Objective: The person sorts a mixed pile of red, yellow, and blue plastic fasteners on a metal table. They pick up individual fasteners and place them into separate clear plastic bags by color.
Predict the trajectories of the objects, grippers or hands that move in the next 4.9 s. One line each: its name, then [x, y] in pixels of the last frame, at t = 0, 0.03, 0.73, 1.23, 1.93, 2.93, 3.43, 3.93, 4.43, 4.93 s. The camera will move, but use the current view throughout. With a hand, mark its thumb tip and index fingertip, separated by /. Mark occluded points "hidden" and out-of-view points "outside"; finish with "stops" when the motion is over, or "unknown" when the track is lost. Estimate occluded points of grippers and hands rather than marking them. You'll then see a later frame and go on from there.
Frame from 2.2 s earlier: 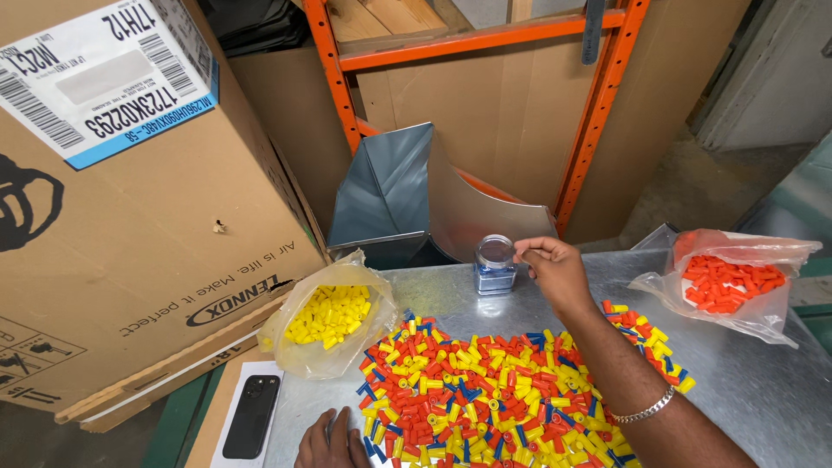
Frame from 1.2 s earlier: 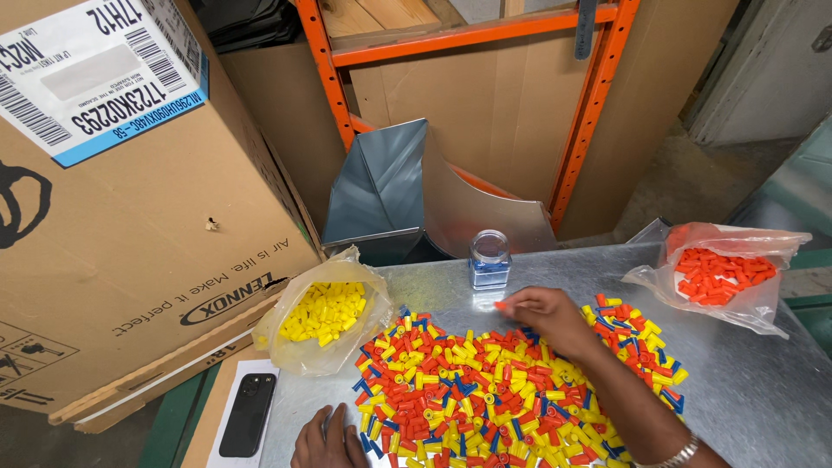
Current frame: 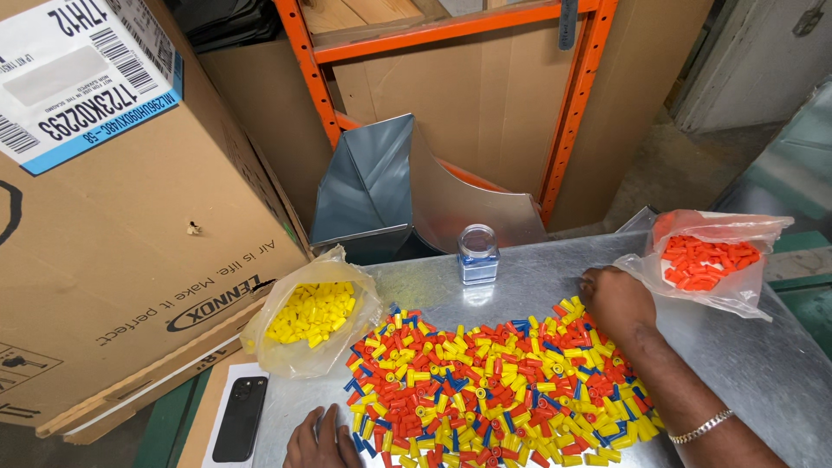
red plastic fastener: hidden hidden hidden hidden [612, 298] [706, 267] hidden hidden hidden hidden
yellow plastic fastener: hidden hidden hidden hidden hidden [610, 288] [610, 288] [576, 291] [540, 294] [376, 335]
right hand: [585, 284]/[584, 286] [584, 283]/[584, 287] [567, 272]/[563, 271] [682, 265]/[683, 264] [619, 299]/[614, 293] [704, 266]/[698, 261] [635, 287]/[627, 282] [602, 304]/[601, 289] [545, 299]/[537, 292] [375, 336]/[375, 336]

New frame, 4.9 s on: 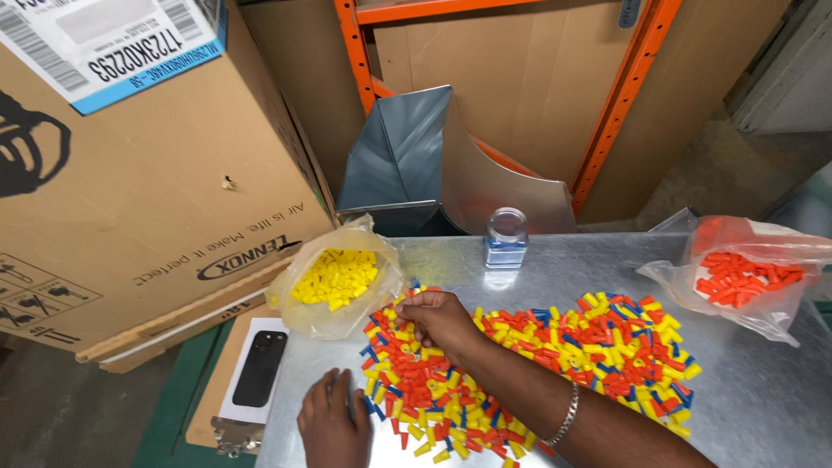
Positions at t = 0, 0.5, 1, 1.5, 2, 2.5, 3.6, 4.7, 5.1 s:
yellow plastic fastener: hidden hidden [477, 310] [482, 314] [467, 292] hidden hidden hidden hidden
yellow plastic fastener: hidden hidden hidden hidden hidden hidden hidden [560, 311] [556, 294]
right hand: [397, 310]/[396, 311] [405, 298]/[399, 295] [490, 299]/[475, 297] [485, 320]/[472, 316] [472, 299]/[463, 292] [418, 286]/[404, 271] [615, 300]/[608, 287] [561, 316]/[551, 303] [567, 296]/[559, 295]

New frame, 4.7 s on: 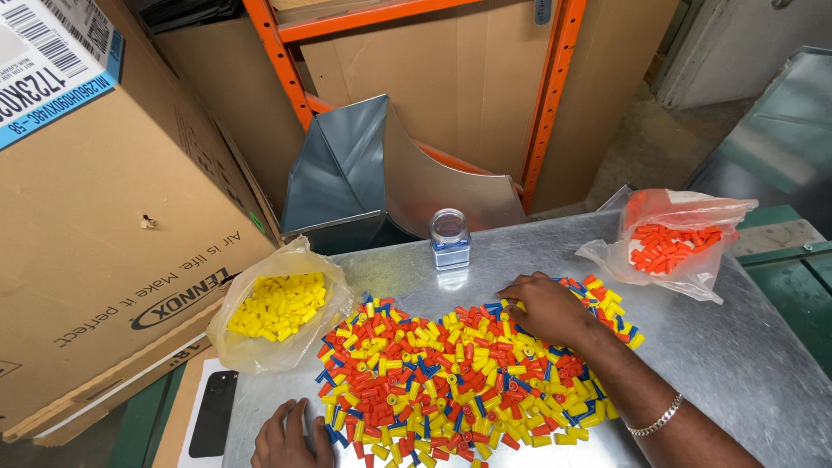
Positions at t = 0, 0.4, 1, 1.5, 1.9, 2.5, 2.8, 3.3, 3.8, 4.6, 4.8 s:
yellow plastic fastener: [506, 303] [497, 288] [526, 286] [327, 302] hidden hidden hidden hidden hidden hidden hidden
blue plastic fastener: hidden hidden hidden hidden hidden [486, 300] [475, 268] hidden hidden hidden hidden
red plastic fastener: hidden hidden hidden hidden hidden hidden hidden hidden [486, 293] [564, 273] [671, 248]
right hand: [506, 308]/[497, 296] [507, 288]/[499, 287] [535, 289]/[533, 288] [338, 300]/[333, 296] [395, 289]/[389, 291] [486, 303]/[479, 302] [484, 274]/[474, 275] [458, 216]/[452, 216] [483, 296]/[472, 294] [572, 267]/[563, 267] [672, 250]/[669, 248]

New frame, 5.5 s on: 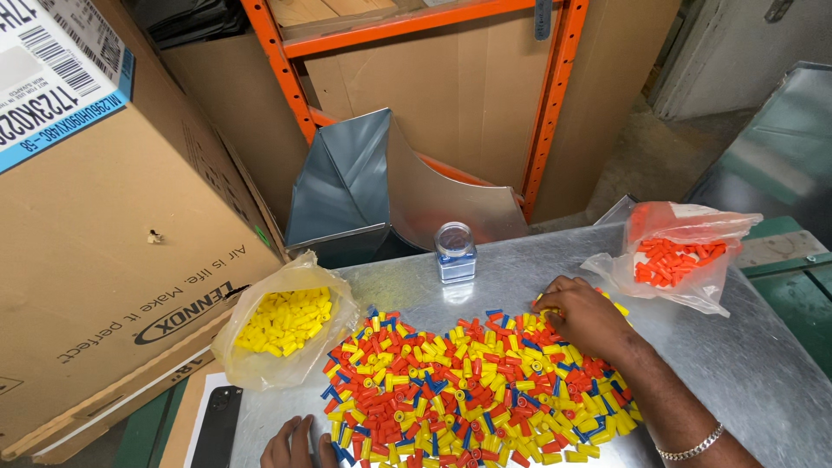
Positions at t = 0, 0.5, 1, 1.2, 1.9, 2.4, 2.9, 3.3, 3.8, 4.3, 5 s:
yellow plastic fastener: [537, 300] [542, 307] [527, 290] [474, 297] hidden hidden hidden hidden hidden hidden hidden
red plastic fastener: hidden hidden hidden hidden hidden [492, 318] [505, 295] [667, 275] hidden hidden hidden
yellow plastic fastener: hidden hidden hidden hidden hidden hidden hidden [546, 300] [545, 301] [527, 282] hidden
right hand: [549, 316]/[532, 308] [553, 310]/[532, 303] [541, 282]/[529, 282] [485, 289]/[472, 290] [420, 288]/[411, 288] [497, 325]/[480, 315] [511, 295]/[497, 289] [670, 274]/[670, 272] [557, 292]/[549, 285] [535, 285]/[528, 283] [334, 322]/[325, 310]

